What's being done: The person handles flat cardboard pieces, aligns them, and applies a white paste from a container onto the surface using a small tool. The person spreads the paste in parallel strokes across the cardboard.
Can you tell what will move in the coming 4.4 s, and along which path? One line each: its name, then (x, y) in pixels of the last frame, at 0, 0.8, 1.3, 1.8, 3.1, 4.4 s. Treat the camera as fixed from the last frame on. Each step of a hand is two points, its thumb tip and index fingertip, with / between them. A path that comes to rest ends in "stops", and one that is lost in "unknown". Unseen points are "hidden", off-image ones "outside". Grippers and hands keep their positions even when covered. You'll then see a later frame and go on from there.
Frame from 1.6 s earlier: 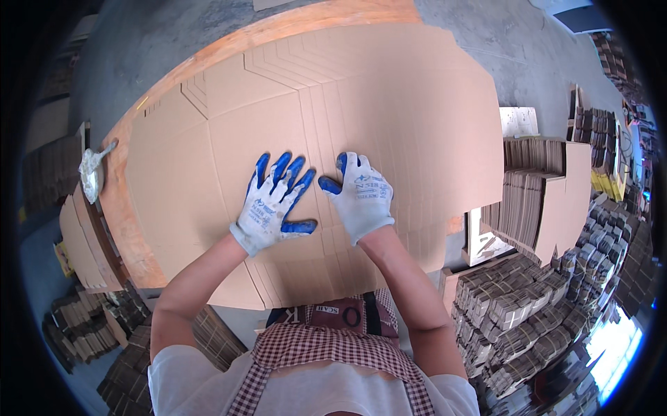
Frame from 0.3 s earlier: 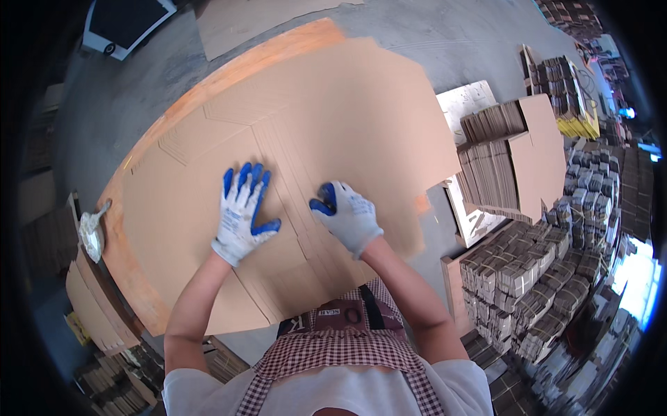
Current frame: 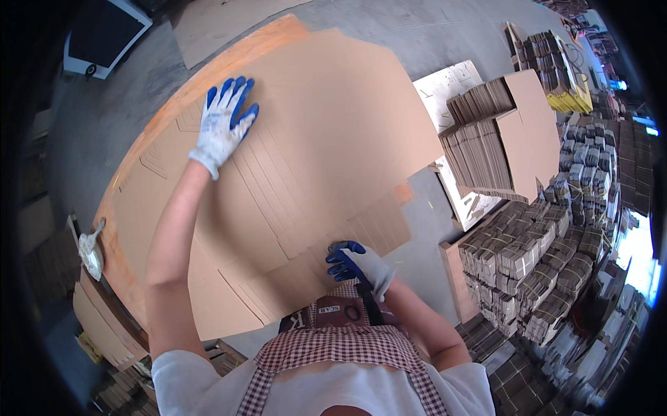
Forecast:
plastic-wrapped bowl of white paste: (91, 256) (91, 256) (91, 256) (91, 256) (93, 247) (223, 281)
paste-covered brush: (97, 232) (97, 232) (97, 232) (97, 232) (104, 221) (258, 238)
left hand: (251, 111)/(249, 83) (268, 97)/(268, 74) (223, 199)/(213, 175) (159, 307)/(161, 298) (88, 254)/(92, 243) (187, 268)/(214, 250)
right hand: (338, 250)/(330, 249) (319, 229)/(313, 241) (315, 253)/(309, 264) (167, 268)/(173, 271) (101, 217)/(100, 223) (287, 203)/(282, 208)

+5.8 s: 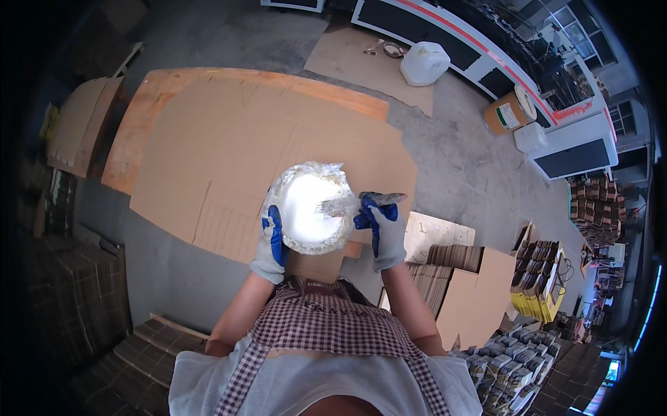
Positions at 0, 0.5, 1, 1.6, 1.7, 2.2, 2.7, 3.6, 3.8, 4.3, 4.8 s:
plastic-wrapped bowl of white paste: hidden (311, 209) (306, 197) (301, 194) (304, 196) (303, 203) stops
paste-covered brush: (360, 204) (357, 215) (375, 218) (359, 211) (358, 209) (368, 216) (455, 245) (512, 252) (492, 258) (485, 290) (489, 281)
right hand: (367, 206)/(366, 198) (374, 209)/(366, 220) (378, 208)/(368, 218) (364, 200)/(354, 206) (364, 199)/(355, 205) (376, 205)/(368, 211) (446, 236)/(442, 228) (493, 245)/(501, 243) (468, 257)/(475, 247) (451, 291)/(462, 279) (463, 282)/(467, 272)

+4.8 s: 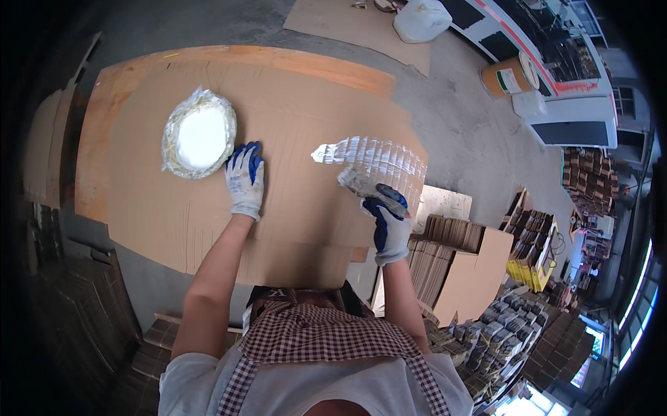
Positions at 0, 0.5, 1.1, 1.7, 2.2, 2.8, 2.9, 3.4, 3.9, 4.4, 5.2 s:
paste-covered brush: (370, 191) (340, 157) (300, 124) (289, 145) (282, 178) (275, 207) (274, 212) (335, 214) (389, 227) (361, 201) (322, 168)
left hand: (261, 162)/(257, 145) (268, 162)/(262, 145) (269, 163)/(264, 146) (264, 163)/(259, 145) (249, 163)/(251, 148) (244, 164)/(251, 149) (244, 164)/(249, 150) (246, 164)/(248, 149) (245, 162)/(248, 148) (245, 162)/(248, 147) (251, 165)/(251, 150)
right hand: (372, 208)/(375, 196) (345, 152)/(356, 149) (300, 123)/(309, 119) (285, 149)/(294, 140) (273, 185)/(282, 168) (269, 214)/(274, 197) (270, 218)/(275, 200) (332, 223)/(341, 210) (381, 229)/(394, 224) (357, 209)/(368, 199) (318, 173)/(330, 156)

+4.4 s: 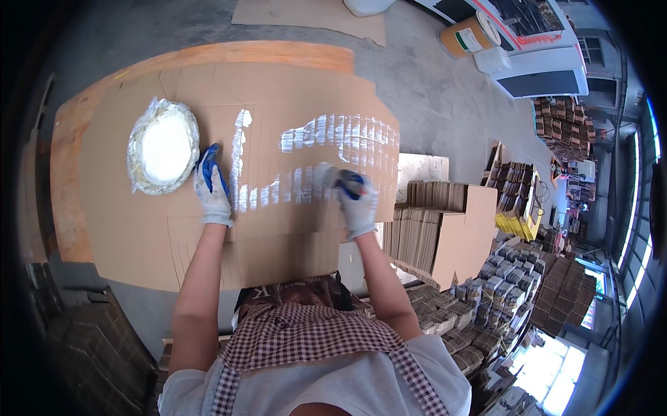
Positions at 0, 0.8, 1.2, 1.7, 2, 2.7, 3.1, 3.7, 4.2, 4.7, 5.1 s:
paste-covered brush: (340, 181) (294, 154) (303, 135) (323, 126) (391, 139) (396, 128) (373, 145) (396, 172) (291, 154) (262, 126) (262, 112)
left hand: (215, 164)/(215, 148) (222, 165)/(218, 150) (221, 165)/(219, 150) (220, 165)/(217, 151) (219, 165)/(218, 151) (212, 167)/(211, 152) (212, 165)/(211, 151) (214, 163)/(215, 149) (224, 168)/(220, 150) (230, 169)/(226, 150) (230, 172)/(226, 151)
right hand: (337, 190)/(346, 178) (291, 160)/(300, 141) (296, 140)/(308, 126) (319, 131)/(335, 122) (375, 135)/(390, 135) (394, 127)/(406, 129) (373, 149)/(383, 145) (386, 173)/(394, 164) (280, 162)/(285, 147) (254, 138)/(259, 121) (255, 123)/(263, 108)

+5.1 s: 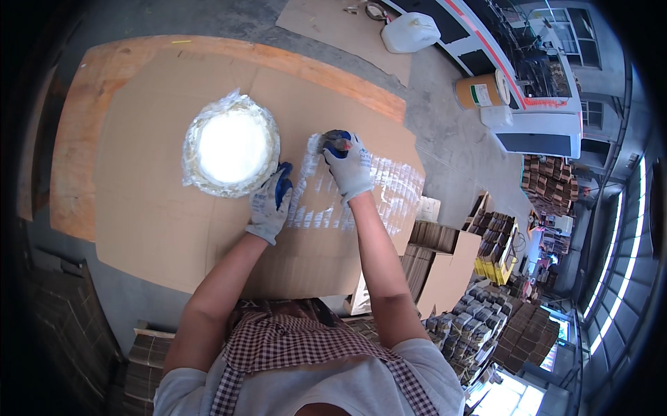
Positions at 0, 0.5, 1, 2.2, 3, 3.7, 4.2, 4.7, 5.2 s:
paste-covered brush: (333, 142) (333, 142) (315, 177) (304, 234) (368, 246) (331, 222) (353, 208) (320, 208) (336, 185)
right hand: (325, 151)/(334, 138) (324, 149)/(333, 137) (309, 185)/(315, 171) (295, 244)/(304, 225) (358, 246)/(373, 241) (328, 231)/(344, 220) (342, 212)/(355, 204) (316, 212)/(333, 197) (326, 192)/(333, 178)

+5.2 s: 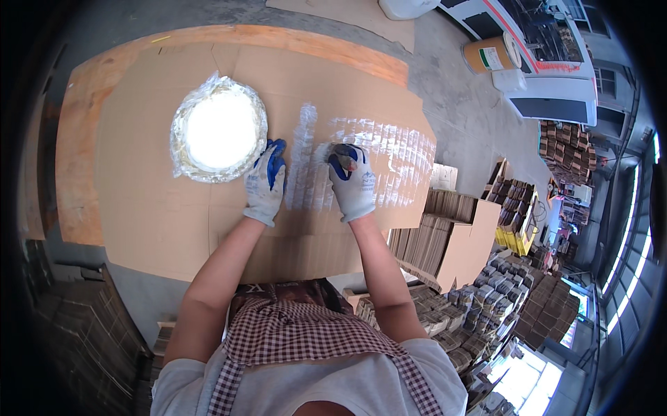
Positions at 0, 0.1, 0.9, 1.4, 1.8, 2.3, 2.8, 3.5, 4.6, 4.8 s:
paste-covered brush: (337, 157) (333, 158) (338, 130) (341, 121) (339, 117) (356, 115) (337, 106) (327, 133) (359, 129) (391, 131)
right hand: (326, 166)/(333, 150) (325, 165)/(331, 150) (326, 138)/(335, 121) (331, 127)/(344, 116) (333, 118)/(351, 113) (343, 111)/(358, 110) (325, 104)/(341, 104) (321, 139)/(333, 123) (355, 131)/(374, 126) (376, 125)/(390, 125)

